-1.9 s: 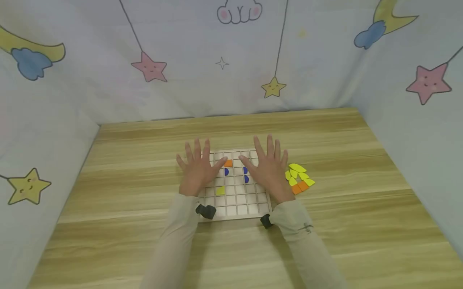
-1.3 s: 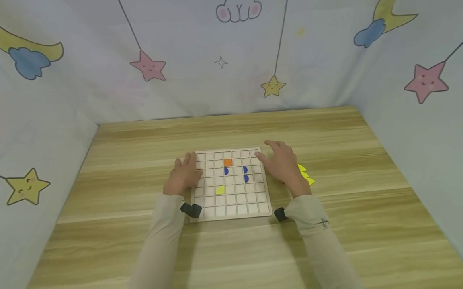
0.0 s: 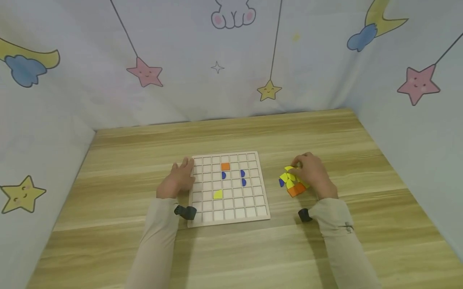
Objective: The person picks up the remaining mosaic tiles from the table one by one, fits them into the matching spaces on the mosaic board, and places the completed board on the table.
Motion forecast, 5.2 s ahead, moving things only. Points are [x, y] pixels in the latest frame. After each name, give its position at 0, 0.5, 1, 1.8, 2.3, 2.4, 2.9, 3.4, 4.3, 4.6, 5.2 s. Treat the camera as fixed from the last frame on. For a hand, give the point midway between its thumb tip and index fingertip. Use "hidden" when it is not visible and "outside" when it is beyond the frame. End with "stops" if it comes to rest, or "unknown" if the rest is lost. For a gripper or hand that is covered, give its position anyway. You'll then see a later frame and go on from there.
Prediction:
yellow quarter-circle tile: [289, 169] [289, 169] [283, 165] [261, 169] [238, 181] [235, 183] [229, 190] [228, 192] stops
right hand: [287, 169] [286, 170] [280, 166] [259, 170] [238, 181] [235, 183] [230, 191] [228, 191] [233, 185] [251, 177] [281, 176]

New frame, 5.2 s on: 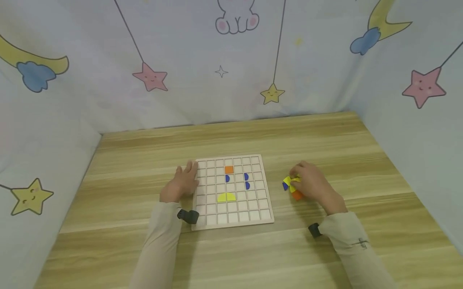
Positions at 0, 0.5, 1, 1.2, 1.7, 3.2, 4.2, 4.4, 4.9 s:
yellow quarter-circle tile: [287, 181] [287, 180] [288, 181] [288, 181] [288, 182] [247, 186] [221, 208] stops
right hand: [286, 179] [283, 180] [282, 181] [281, 182] [281, 182] [243, 186] [218, 204] stops

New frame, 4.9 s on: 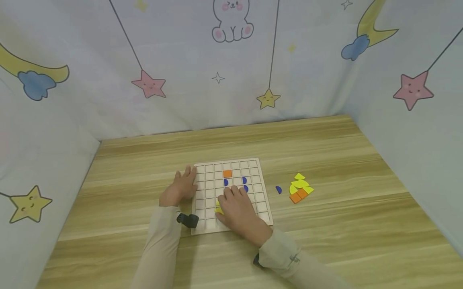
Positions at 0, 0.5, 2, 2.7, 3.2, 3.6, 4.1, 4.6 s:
right hand: [216, 207] [216, 207] [221, 209] [227, 204] [241, 188] [257, 186] [279, 177] [298, 178]

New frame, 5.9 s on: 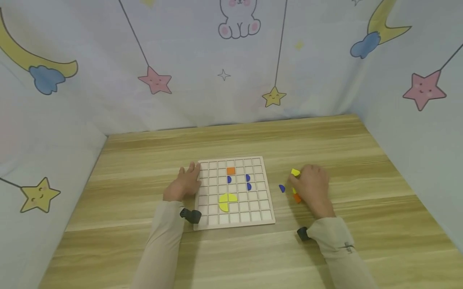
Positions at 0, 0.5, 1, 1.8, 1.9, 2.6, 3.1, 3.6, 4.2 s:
yellow quarter-circle tile: [295, 173] [279, 171] [266, 178] [245, 195] [243, 197] [236, 205] stops
right hand: [293, 179] [276, 173] [262, 180] [243, 197] [242, 200] [235, 207] [235, 204] [235, 204] [250, 192]

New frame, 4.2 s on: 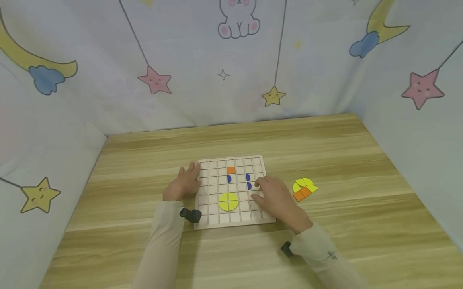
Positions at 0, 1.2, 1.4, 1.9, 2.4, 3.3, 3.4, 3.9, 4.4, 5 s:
blue semicircle tile: hidden [281, 185] [281, 185] [268, 178] [257, 174] [235, 185] [233, 186] stops
right hand: [250, 191] [275, 186] [274, 186] [263, 179] [252, 175] [229, 187] [228, 187] [226, 186] [226, 186] [230, 183]

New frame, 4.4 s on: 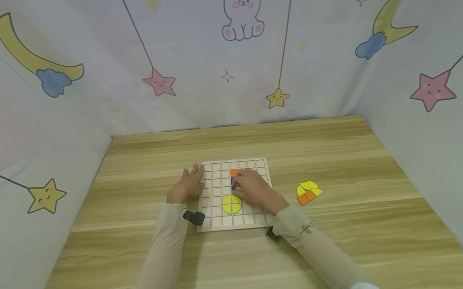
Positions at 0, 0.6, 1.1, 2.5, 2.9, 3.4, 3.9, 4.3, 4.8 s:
yellow quarter-circle tile: [300, 190] [300, 190] [300, 190] [300, 190] [299, 190] [280, 183] [261, 189] [251, 194] [247, 195]
right hand: [229, 188] [234, 185] [251, 181] [293, 190] [293, 189] [274, 183] [256, 189] [246, 193] [243, 195]

